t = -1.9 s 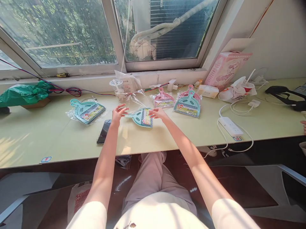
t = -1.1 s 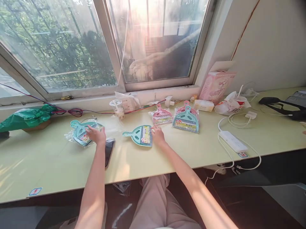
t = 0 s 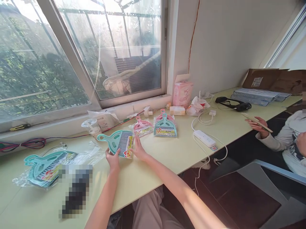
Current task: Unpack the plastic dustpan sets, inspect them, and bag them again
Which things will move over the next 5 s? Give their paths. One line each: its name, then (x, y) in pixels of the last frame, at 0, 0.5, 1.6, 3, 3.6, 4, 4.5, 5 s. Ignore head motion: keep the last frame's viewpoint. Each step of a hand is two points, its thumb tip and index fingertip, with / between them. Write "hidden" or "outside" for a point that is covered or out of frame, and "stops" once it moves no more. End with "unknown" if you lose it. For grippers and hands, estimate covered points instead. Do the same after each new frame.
teal dustpan and brush set: (120, 142) (121, 143) (122, 143) (126, 144) (128, 145) (127, 144) (127, 144) (130, 142)
yellow printed label card: (129, 147) (132, 152) (131, 149) (133, 148) (134, 146) (132, 143) (133, 144) (136, 142)
left hand: (120, 148)/(112, 146) (123, 150)/(115, 148) (126, 150)/(123, 144) (129, 152)/(126, 145) (131, 152)/(126, 146) (130, 152)/(124, 145) (130, 152)/(122, 146) (110, 151)/(104, 148)
right hand: (129, 149)/(133, 136) (132, 145)/(133, 143) (134, 143)/(134, 143) (135, 141)/(136, 143) (136, 140)/(143, 134) (133, 145)/(134, 141) (133, 146)/(134, 143) (135, 145)/(136, 141)

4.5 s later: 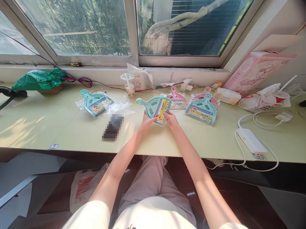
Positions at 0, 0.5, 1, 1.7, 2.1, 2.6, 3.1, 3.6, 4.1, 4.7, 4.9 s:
teal dustpan and brush set: (157, 109) (160, 109) (156, 113) (157, 110) (159, 107) (161, 104) (160, 105) (155, 109) (158, 104) (165, 100) (166, 101)
yellow printed label card: (163, 111) (165, 110) (162, 113) (163, 112) (163, 109) (167, 107) (166, 108) (162, 111) (166, 108) (171, 105) (170, 105)
clear plastic bag: (120, 108) (119, 108) (123, 110) (138, 88) (142, 90) (150, 93) (138, 105) (143, 102) (149, 99) (160, 96) (159, 99)
left hand: (159, 117)/(152, 109) (140, 109)/(135, 104) (133, 115)/(133, 108) (138, 107)/(140, 106) (149, 113)/(145, 104) (158, 113)/(150, 99) (142, 104)/(145, 96) unknown
right hand: (163, 112)/(163, 111) (164, 113)/(165, 110) (161, 115)/(163, 113) (162, 114)/(163, 113) (163, 112)/(164, 110) (166, 110)/(167, 109) (165, 111)/(165, 108) (163, 113)/(161, 109) (165, 111)/(165, 109) (169, 110)/(169, 108) (168, 110)/(168, 108)

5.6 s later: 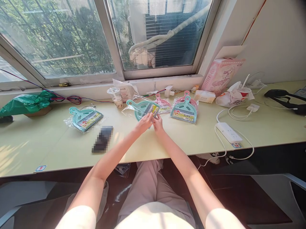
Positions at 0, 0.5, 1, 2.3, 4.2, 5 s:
teal dustpan and brush set: (145, 109) (146, 108) (144, 110) (148, 109) (139, 118) (141, 117)
yellow printed label card: (153, 111) (155, 108) hidden (152, 113) (141, 121) (141, 121)
clear plastic bag: (140, 107) (141, 107) (140, 107) (147, 108) (138, 118) (140, 117)
left hand: (151, 121)/(156, 120) (152, 118)/(157, 111) (153, 112)/(157, 105) (148, 114)/(143, 111) (135, 126)/(134, 123) (137, 128)/(137, 121)
right hand: (151, 117)/(153, 113) (153, 116)/(156, 110) (152, 117)/(155, 110) (154, 116)/(155, 112) (148, 117)/(147, 119) (150, 119)/(153, 111)

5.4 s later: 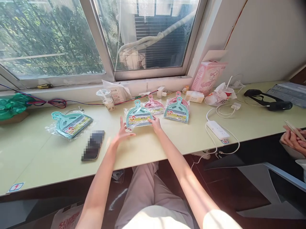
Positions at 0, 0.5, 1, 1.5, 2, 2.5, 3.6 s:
teal dustpan and brush set: (139, 115) (141, 110) (149, 105) (151, 108) stops
yellow printed label card: (140, 119) (142, 116) (151, 111) (154, 112) stops
clear plastic bag: (138, 115) (141, 110) (148, 105) (150, 108) stops
teal dustpan: (72, 123) (72, 123) (72, 123) (72, 123) (72, 123) (72, 124) (107, 108)
small teal hand brush: (68, 121) (68, 121) (68, 121) (68, 121) (68, 121) (67, 123) (104, 106)
yellow printed label card: (77, 126) (77, 126) (77, 126) (77, 126) (77, 126) (76, 127) (111, 113)
clear plastic bag: (70, 125) (70, 125) (70, 125) (70, 125) (70, 125) (69, 126) (107, 110)
left hand: (134, 131)/(120, 116) (138, 122)/(125, 111) (142, 113)/(141, 110) (147, 115)/(144, 114) unknown
right hand: (147, 119)/(148, 115) (151, 116)/(153, 112) (158, 109)/(159, 107) (162, 108)/(161, 104) (150, 130)/(143, 131) (153, 128)/(148, 128) (144, 122)/(141, 123)

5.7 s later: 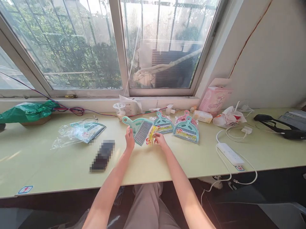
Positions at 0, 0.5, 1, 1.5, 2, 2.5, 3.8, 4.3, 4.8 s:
teal dustpan: (140, 129) (148, 134) (130, 127) (141, 146) (140, 145) (139, 144) (140, 143) (138, 133) (136, 132)
small teal hand brush: (139, 128) (151, 132) (159, 137) (169, 152) (170, 151) (139, 139) (139, 139) (136, 131) (135, 131)
yellow printed label card: (153, 134) (154, 137) (155, 140) (156, 143) (156, 143) hidden hidden (154, 142) (160, 159)
left hand: (131, 128)/(131, 126) (146, 139)/(143, 131) (119, 128)/(122, 126) (137, 137)/(135, 141) (136, 137)/(135, 137) (134, 132)/(136, 133) (137, 134)/(138, 132) (133, 132)/(133, 131) (134, 134)/(132, 129)
right hand: (152, 136)/(152, 136) (149, 136)/(148, 132) (160, 134)/(160, 136) (168, 146)/(171, 148) (173, 144)/(172, 143) (145, 135)/(144, 133) (139, 131)/(139, 129) (156, 150)/(153, 146) (169, 162)/(163, 154)

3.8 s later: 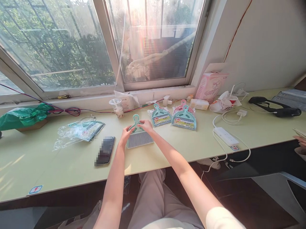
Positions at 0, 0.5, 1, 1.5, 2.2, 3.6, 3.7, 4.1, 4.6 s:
teal dustpan: (139, 135) (136, 126) (134, 126) (135, 125) hidden (135, 124) stops
small teal hand brush: (138, 132) (134, 124) (132, 125) (133, 124) hidden (133, 123) stops
yellow printed label card: hidden (153, 134) (161, 148) (161, 143) (141, 122) (141, 126) stops
left hand: (135, 127)/(136, 126) (132, 126)/(132, 125) stops
right hand: (137, 125)/(138, 122) (156, 141)/(152, 137) (169, 150)/(162, 143) (164, 146)/(165, 148) (141, 123)/(142, 123) (144, 128)/(145, 125) (145, 127)/(146, 125) (145, 128)/(145, 127) (145, 129)/(145, 128)

